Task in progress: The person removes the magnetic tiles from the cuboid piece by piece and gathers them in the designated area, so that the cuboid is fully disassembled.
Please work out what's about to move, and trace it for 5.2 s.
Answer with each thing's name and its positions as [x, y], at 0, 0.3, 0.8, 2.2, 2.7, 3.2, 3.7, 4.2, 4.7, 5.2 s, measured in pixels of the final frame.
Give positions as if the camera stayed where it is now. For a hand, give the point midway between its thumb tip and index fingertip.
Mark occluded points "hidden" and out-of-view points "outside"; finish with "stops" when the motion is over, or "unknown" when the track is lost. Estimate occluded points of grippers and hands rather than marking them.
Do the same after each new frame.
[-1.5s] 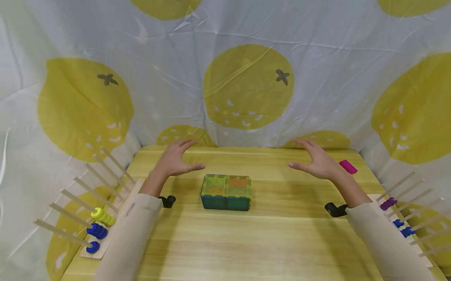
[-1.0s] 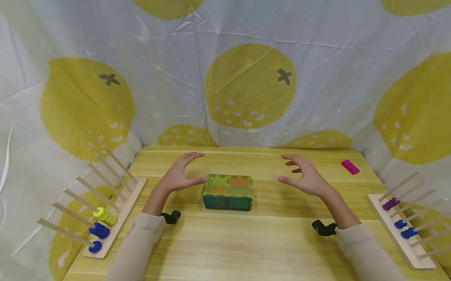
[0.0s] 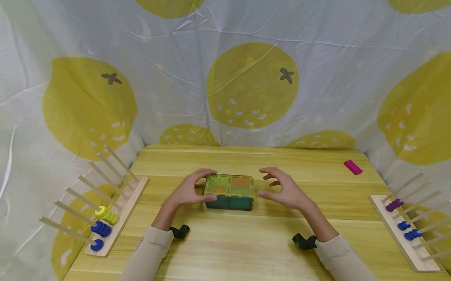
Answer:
yellow square magnetic tile: [242, 186] [242, 186] [242, 186] [241, 185] [241, 186] [252, 178] [269, 166] [270, 163] [269, 159] [269, 159]
right hand: [255, 182] [247, 185] [242, 186] [237, 188] [237, 188] [249, 179] [265, 167] [266, 162] stops

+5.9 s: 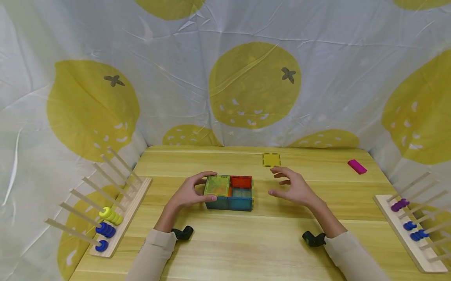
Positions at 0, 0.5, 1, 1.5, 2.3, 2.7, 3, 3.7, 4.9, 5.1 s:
yellow square magnetic tile: [252, 194] [252, 194] [252, 194] [252, 194] [253, 193] [254, 193] [256, 191] [288, 173] [295, 160] [295, 160]
right hand: [266, 181] [257, 189] [252, 191] [249, 193] [248, 194] [249, 193] [251, 191] [282, 173] [289, 166] [290, 165]

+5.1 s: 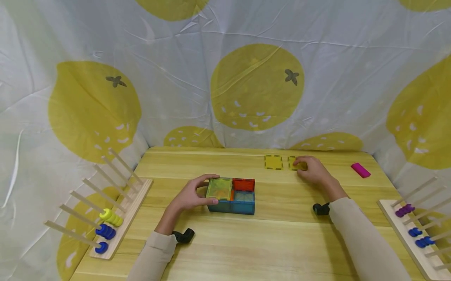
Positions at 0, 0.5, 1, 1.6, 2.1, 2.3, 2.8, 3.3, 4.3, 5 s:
dark teal square magnetic tile: [242, 208] [242, 208] [242, 208] [242, 208] [242, 208] [242, 208] [242, 203] [242, 203] [256, 197] [282, 184]
right hand: [292, 168] [290, 167] [277, 176] [256, 192] [243, 196] [240, 197] [234, 200] [233, 200] [255, 194] [283, 180]

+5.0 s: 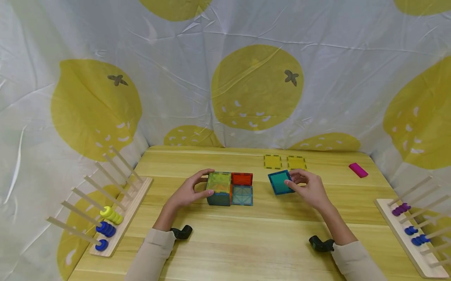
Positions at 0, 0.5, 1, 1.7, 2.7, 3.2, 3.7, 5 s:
dark teal square magnetic tile: [281, 183] [308, 171] [323, 163] stops
right hand: [282, 179] [310, 166] [326, 161] [326, 163] [298, 166] [266, 176] [245, 178] [235, 179]

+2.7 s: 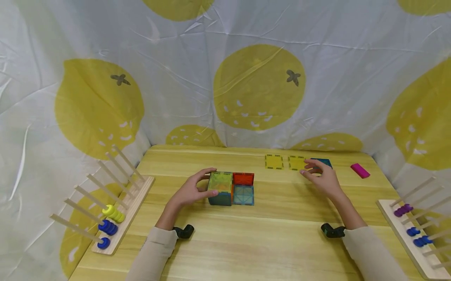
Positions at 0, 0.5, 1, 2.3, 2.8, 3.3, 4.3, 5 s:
red square magnetic tile: [244, 179] [244, 179] [244, 179] [245, 181] [250, 180] [260, 177] [279, 178] [276, 180]
right hand: [299, 167] [267, 176] [246, 178] [236, 178] [245, 177] [260, 174] [281, 171] [276, 175]

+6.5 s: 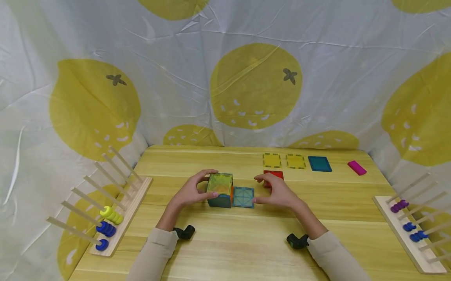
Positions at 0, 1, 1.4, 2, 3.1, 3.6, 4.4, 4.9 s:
light blue square magnetic tile: [244, 197] [243, 197] [243, 197] [245, 196] [290, 183] [300, 182] stops
right hand: [250, 190] [236, 196] [234, 198] [238, 197] [281, 183] [291, 183] [292, 180] [281, 179]

